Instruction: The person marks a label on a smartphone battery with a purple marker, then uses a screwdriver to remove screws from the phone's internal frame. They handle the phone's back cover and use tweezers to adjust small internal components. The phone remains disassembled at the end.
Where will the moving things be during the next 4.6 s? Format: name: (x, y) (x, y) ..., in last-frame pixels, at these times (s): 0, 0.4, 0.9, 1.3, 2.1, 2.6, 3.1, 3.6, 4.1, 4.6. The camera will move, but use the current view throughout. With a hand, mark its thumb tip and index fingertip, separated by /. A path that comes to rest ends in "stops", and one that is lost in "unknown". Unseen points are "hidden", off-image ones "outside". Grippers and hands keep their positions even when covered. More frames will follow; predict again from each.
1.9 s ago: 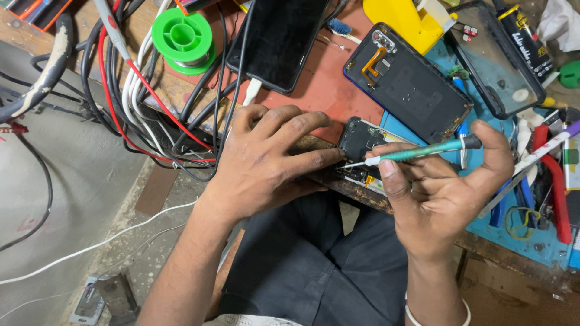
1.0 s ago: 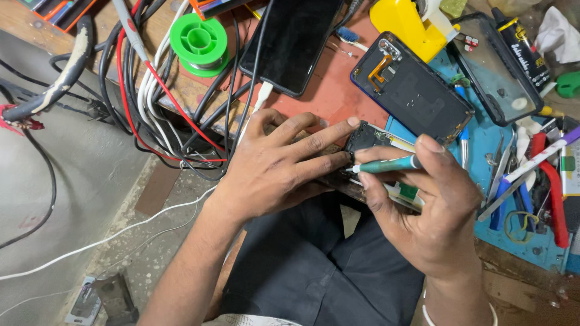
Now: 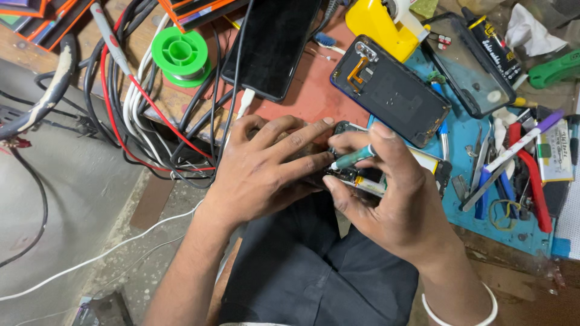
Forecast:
teal precision screwdriver: (353, 158) (352, 164) (501, 107) (476, 106) (474, 107) (405, 123) (403, 135) (391, 137) (393, 133) (375, 127)
opened smartphone with exposed battery: (376, 163) (385, 161) (383, 168) (388, 170) (386, 169) (377, 165) (376, 166) (389, 166) (390, 167) (383, 164)
left hand: (318, 189)/(332, 152) (318, 189)/(330, 151) (338, 203)/(332, 175) (351, 213)/(348, 180) (347, 213)/(347, 179) (347, 212)/(347, 178) (345, 200)/(351, 176) (343, 180)/(323, 170) (343, 183)/(320, 183) (342, 184)/(316, 183)
right hand: (330, 183)/(371, 125) (331, 179)/(372, 139) (459, 126)/(551, 106) (447, 115)/(527, 89) (447, 117)/(533, 88) (383, 129)/(453, 93) (375, 148)/(452, 111) (367, 148)/(428, 108) (355, 142)/(424, 92) (357, 148)/(417, 101)

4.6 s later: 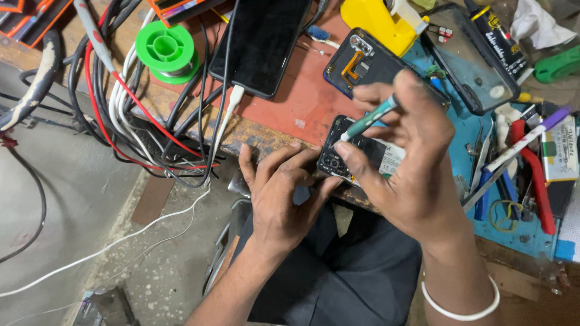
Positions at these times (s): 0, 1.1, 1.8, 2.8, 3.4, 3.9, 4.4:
teal precision screwdriver: (369, 119) (465, 81) (471, 129) (422, 94) (419, 86) (424, 84) (438, 85)
left hand: (337, 179)/(309, 178) (339, 176)/(312, 181) (339, 175)/(312, 181) (340, 174)/(311, 181) (339, 174)/(309, 181) (372, 195)/(349, 107) (381, 197)/(352, 101)
right hand: (350, 141)/(412, 90) (434, 111)/(515, 80) (435, 147)/(535, 117) (395, 96)/(484, 60) (390, 84)/(480, 48) (390, 86)/(479, 52) (409, 88)/(510, 67)

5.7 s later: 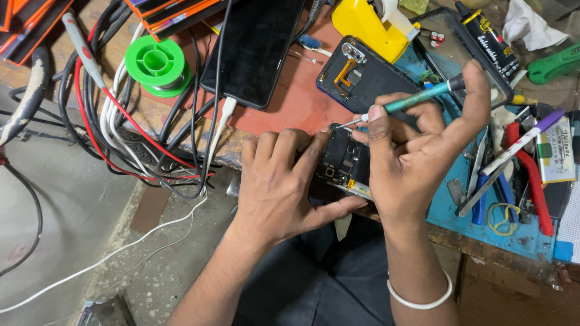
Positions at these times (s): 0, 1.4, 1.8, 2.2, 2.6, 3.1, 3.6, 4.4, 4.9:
teal precision screwdriver: (405, 102) (370, 96) (415, 112) (409, 124) (411, 125) (413, 129) (412, 119) (373, 102) (373, 99)
opened smartphone with exposed battery: (361, 168) (357, 168) (369, 178) (370, 179) (370, 179) (370, 179) (367, 177) (366, 179) (362, 176)
left hand: (359, 207)/(323, 129) (357, 204)/(319, 125) (354, 172)/(327, 126) (343, 156)/(333, 141) (339, 154)/(330, 145) (337, 157)/(330, 146) (352, 185)/(324, 140) (326, 219)/(340, 161) (316, 200)/(338, 160)
right hand: (376, 112)/(465, 80) (349, 117)/(408, 56) (394, 126)/(484, 77) (394, 135)/(471, 95) (395, 138)/(477, 100) (391, 138)/(487, 95) (384, 130)/(488, 95) (351, 122)/(409, 59) (345, 117)/(403, 60)

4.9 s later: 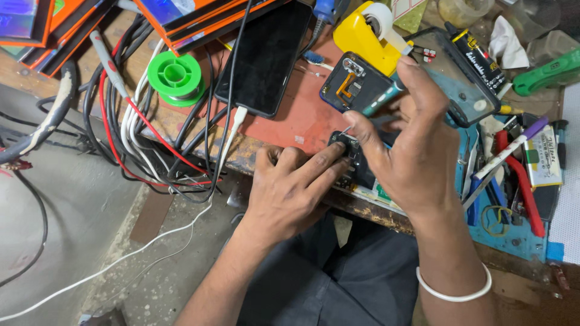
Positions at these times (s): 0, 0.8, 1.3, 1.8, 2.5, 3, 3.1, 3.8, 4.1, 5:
teal precision screwdriver: (378, 103) (456, 86) (444, 95) (441, 94) (443, 126) (421, 136) (416, 138) (411, 148) (414, 147) (408, 146)
opened smartphone with exposed battery: (366, 177) (379, 181) (381, 180) (380, 180) (381, 177) (375, 172) (375, 172) (374, 170) (377, 162) (379, 164)
left hand: (322, 200)/(344, 161) (322, 208)/(346, 163) (324, 204)/(347, 165) (323, 204)/(346, 164) (331, 201)/(340, 169) (331, 189)/(309, 186) (326, 186)/(314, 186) (318, 176)/(322, 180) (321, 176)/(329, 173) (323, 177)/(329, 173)
right hand: (351, 121)/(405, 69) (419, 108)/(500, 66) (423, 107)/(497, 70) (420, 101)/(491, 68) (425, 133)/(508, 106) (409, 147)/(476, 112) (399, 149)/(472, 108) (389, 160)/(471, 118) (387, 160)/(475, 119) (379, 162)/(465, 122)

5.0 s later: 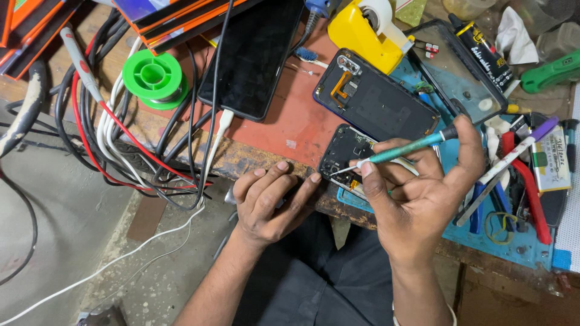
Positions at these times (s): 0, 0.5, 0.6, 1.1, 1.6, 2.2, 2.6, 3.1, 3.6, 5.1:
teal precision screwdriver: (399, 152) (369, 168) (369, 165) (370, 164) (361, 166) (365, 163) (365, 165) (547, 181) (525, 175) (525, 175)
opened smartphone with exposed battery: (370, 168) (373, 176) (373, 175) (376, 177) (373, 178) (376, 179) (374, 178) (377, 177) (379, 178) (293, 231)
left hand: (312, 182)/(318, 179) (324, 196)/(343, 181) (321, 194)/(342, 179) (317, 195)/(341, 180) (321, 197)/(339, 182) (320, 195)/(339, 180) (320, 195)/(339, 180) (321, 189)/(328, 182) (312, 207)/(318, 191) (295, 259)/(276, 210)
right hand: (370, 167)/(460, 125) (350, 188)/(414, 148) (350, 181)/(411, 140) (344, 173)/(399, 137) (346, 177)/(400, 136) (346, 174)/(410, 129) (348, 180)/(414, 139) (538, 183)/(538, 170) (380, 221)/(430, 162) (379, 114)/(380, 108)

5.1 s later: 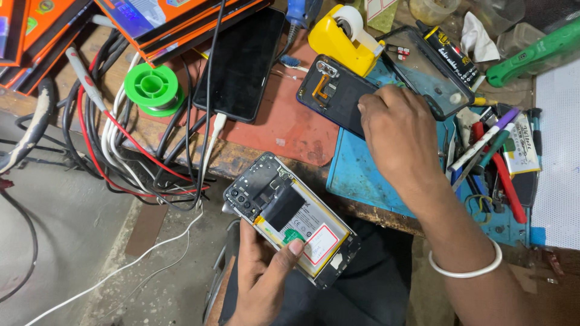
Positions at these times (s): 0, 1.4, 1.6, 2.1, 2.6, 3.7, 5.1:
opened smartphone with exposed battery: (292, 220) (308, 162) (313, 151) (338, 152) (307, 116) (293, 118) (341, 118)
blue phone back cover with black inside: (349, 100) (374, 107) (384, 106) (389, 122) (361, 150) (332, 175) (359, 204)
left hand: (295, 245)/(275, 203) (314, 166)/(295, 135) (320, 155)/(287, 114) (348, 151)/(357, 151) (331, 145)/(349, 152) (296, 156)/(331, 153) (320, 186)/(353, 177)
right hand: (362, 110)/(363, 104) (387, 129)/(398, 98) (398, 130)/(417, 106) (403, 155)/(422, 136) (341, 233)/(372, 211) (370, 162)/(400, 132) (390, 171)/(401, 151)

